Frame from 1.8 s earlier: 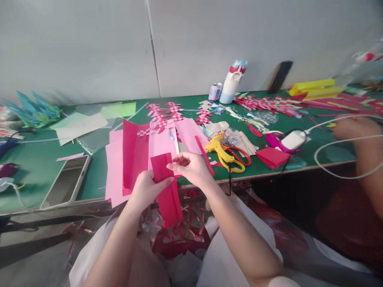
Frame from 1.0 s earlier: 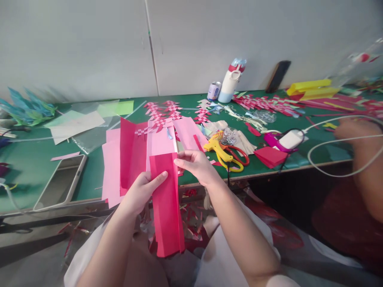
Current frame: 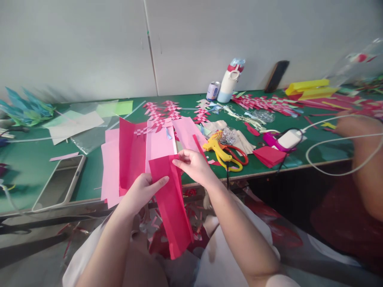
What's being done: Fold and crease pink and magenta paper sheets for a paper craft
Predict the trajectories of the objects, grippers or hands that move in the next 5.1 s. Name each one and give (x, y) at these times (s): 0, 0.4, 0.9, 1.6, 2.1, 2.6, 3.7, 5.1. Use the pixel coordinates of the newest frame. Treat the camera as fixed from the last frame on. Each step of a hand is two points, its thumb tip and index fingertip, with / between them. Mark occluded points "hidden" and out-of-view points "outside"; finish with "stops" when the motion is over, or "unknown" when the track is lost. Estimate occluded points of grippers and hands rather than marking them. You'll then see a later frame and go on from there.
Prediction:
folded magenta paper sheet: (171, 203) (162, 191) (156, 182) (143, 175) (146, 168) (154, 198) (165, 209) (170, 211)
right hand: (172, 161)/(176, 161) (165, 176)/(168, 163) (165, 176)/(168, 173) (169, 184)/(170, 180) (175, 164)/(176, 161) (174, 190)/(172, 186) (164, 170)/(165, 169) (163, 170)/(165, 168)

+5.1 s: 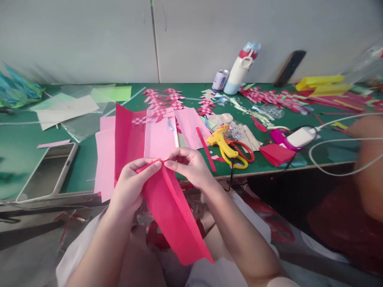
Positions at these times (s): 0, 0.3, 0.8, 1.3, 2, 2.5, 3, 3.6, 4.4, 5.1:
folded magenta paper sheet: (171, 210) (167, 203) (170, 208) (163, 193) (163, 196) (166, 200) (165, 194) (165, 195) (165, 196) (166, 192)
left hand: (163, 162)/(158, 163) (161, 162)/(156, 161) (162, 162)/(156, 162) (159, 161)/(150, 147) (162, 160)/(157, 157) (163, 159)/(161, 158) (162, 161)/(157, 157) (163, 162)/(157, 157) (164, 164)/(159, 161) (164, 164)/(159, 157)

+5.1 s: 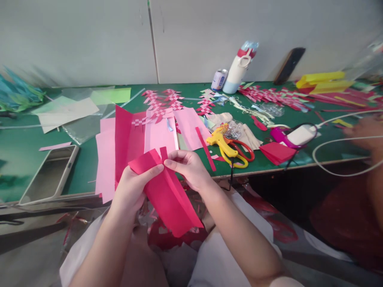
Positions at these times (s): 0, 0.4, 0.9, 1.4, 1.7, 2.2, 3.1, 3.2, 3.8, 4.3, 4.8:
folded magenta paper sheet: (166, 192) (167, 191) (168, 191) (166, 188) (165, 188) (167, 190) (163, 191) (163, 191) (163, 190) (165, 184) (167, 184)
left hand: (164, 165)/(159, 158) (162, 163)/(157, 158) (161, 162)/(157, 158) (164, 164)/(155, 157) (163, 164)/(155, 156) (161, 163)/(153, 156) (162, 165)/(156, 162) (162, 165)/(157, 163) (159, 162)/(153, 156) (160, 167)/(161, 167) (161, 169)/(160, 167)

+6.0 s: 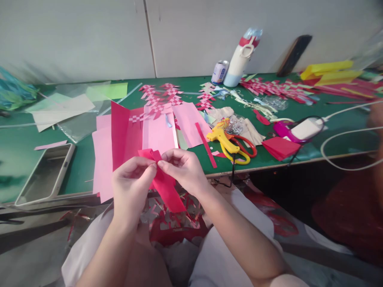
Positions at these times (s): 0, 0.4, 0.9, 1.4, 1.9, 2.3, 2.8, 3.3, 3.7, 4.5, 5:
left hand: (154, 165)/(153, 165) (156, 163)/(155, 164) (158, 165)/(157, 165) (156, 166)/(157, 167) (154, 166)/(156, 167) (157, 166)/(156, 167) (153, 168)/(156, 169) (151, 168)/(155, 171) (153, 169)/(155, 169) (160, 193)/(160, 199) (160, 166)/(151, 152)
right hand: (155, 165)/(161, 164) (158, 163)/(163, 162) (159, 165)/(163, 161) (158, 166)/(163, 162) (158, 165)/(163, 162) (158, 165)/(163, 162) (158, 166)/(162, 164) (156, 168)/(160, 166) (158, 166)/(162, 164) (171, 155)/(172, 156) (170, 153)/(169, 153)

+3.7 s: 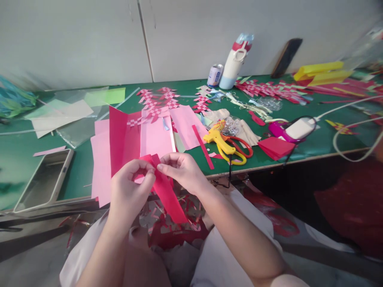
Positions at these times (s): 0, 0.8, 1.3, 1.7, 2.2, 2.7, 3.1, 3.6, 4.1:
folded magenta paper sheet: (163, 188) (167, 183) (155, 191) (153, 188) (152, 186) (151, 184) (153, 183) (150, 180) (151, 181)
left hand: (150, 172)/(152, 172) (158, 196)/(157, 202) (157, 169)/(148, 156) (157, 166)/(152, 161) (154, 164)/(149, 160) (153, 162)/(148, 157) (152, 160)/(147, 156) (154, 165)/(147, 157) (152, 164)/(145, 157)
right hand: (155, 169)/(159, 167) (167, 158)/(169, 158) (166, 156)/(165, 156) (159, 164)/(161, 160) (158, 163)/(161, 163) (157, 166)/(160, 164) stops

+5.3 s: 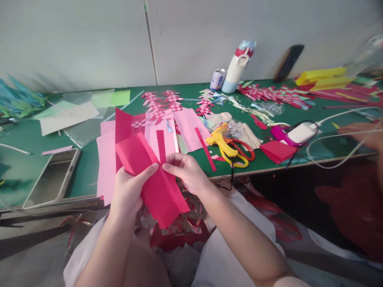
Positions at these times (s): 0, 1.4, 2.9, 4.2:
folded magenta paper sheet: (153, 179) (147, 171) (146, 167) (144, 161)

